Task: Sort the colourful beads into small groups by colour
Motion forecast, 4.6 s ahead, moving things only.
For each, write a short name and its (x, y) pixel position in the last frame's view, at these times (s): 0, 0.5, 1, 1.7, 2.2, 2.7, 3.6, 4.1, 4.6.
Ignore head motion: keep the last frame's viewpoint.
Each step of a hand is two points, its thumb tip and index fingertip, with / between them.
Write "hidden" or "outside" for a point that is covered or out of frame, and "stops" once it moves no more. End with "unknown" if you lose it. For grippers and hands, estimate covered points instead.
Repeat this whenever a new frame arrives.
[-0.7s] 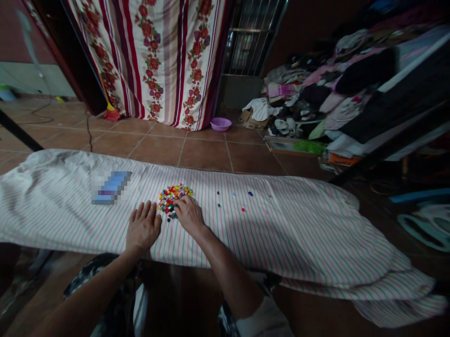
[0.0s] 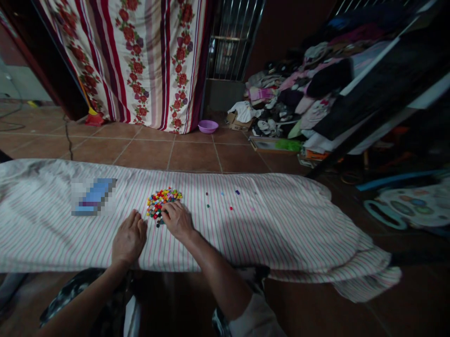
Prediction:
right hand: (164, 212)/(162, 213) (207, 198)/(203, 198) (273, 204)/(270, 201) (271, 212)/(265, 208) (274, 214)/(268, 207) (278, 212)/(274, 204) (192, 202)/(185, 195) (146, 221)/(143, 212) (147, 215)/(144, 215)

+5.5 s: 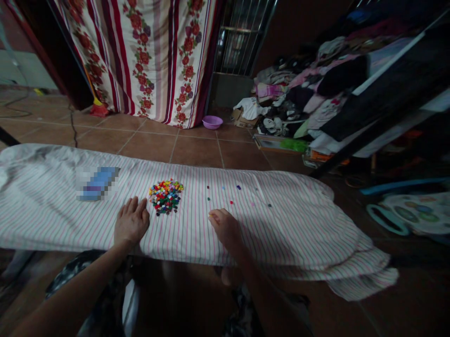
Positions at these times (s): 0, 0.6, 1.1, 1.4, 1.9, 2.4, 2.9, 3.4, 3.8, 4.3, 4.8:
peach bead: hidden hidden hidden hidden hidden hidden hidden (171, 202) (231, 212) (235, 217) (234, 217)
right hand: (212, 216)/(210, 217) (213, 219)/(210, 216) (198, 207)/(194, 206) (181, 204)/(175, 202) (161, 206)/(155, 200) (153, 202)/(155, 201) (155, 199)/(156, 201) (173, 203)/(171, 203) (235, 215)/(230, 212) (238, 221)/(232, 217) (238, 220)/(233, 216)

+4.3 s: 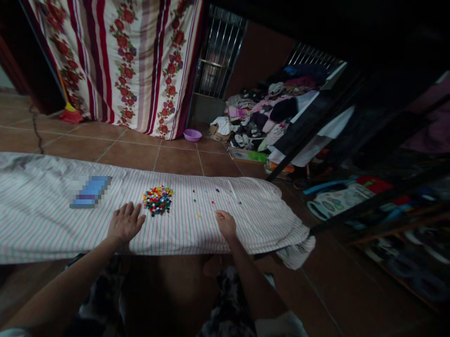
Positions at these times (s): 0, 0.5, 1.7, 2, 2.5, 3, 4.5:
right hand: (218, 216)/(214, 214) (218, 216)/(215, 214) (221, 216)/(218, 215) (205, 207)/(201, 204) (165, 207)/(159, 206) (160, 203)/(157, 203) (157, 194)/(154, 195)

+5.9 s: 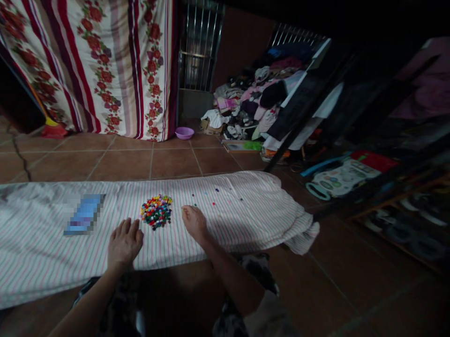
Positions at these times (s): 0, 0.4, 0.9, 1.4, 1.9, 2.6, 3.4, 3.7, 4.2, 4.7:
lime green bead: (184, 209) (228, 210) (234, 212) stops
right hand: (186, 212)/(182, 209) (232, 213)/(227, 211) (237, 214)/(233, 212) (238, 216)/(234, 213) (242, 215)/(237, 212) unknown

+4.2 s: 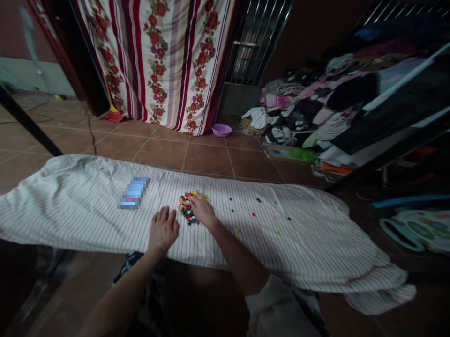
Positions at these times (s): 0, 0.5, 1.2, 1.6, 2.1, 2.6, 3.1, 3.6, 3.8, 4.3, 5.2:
pink bead: hidden hidden hidden hidden hidden hidden hidden hidden (192, 207) (222, 204) (275, 216)
right hand: (193, 204)/(189, 199) (193, 207)/(189, 203) (192, 208)/(189, 205) (190, 207)/(188, 206) (190, 209)/(187, 208) (189, 209)/(186, 208) (189, 209)/(186, 206) (190, 208)/(187, 206) (192, 208)/(189, 206) (223, 206)/(220, 203) (277, 221)/(272, 215)

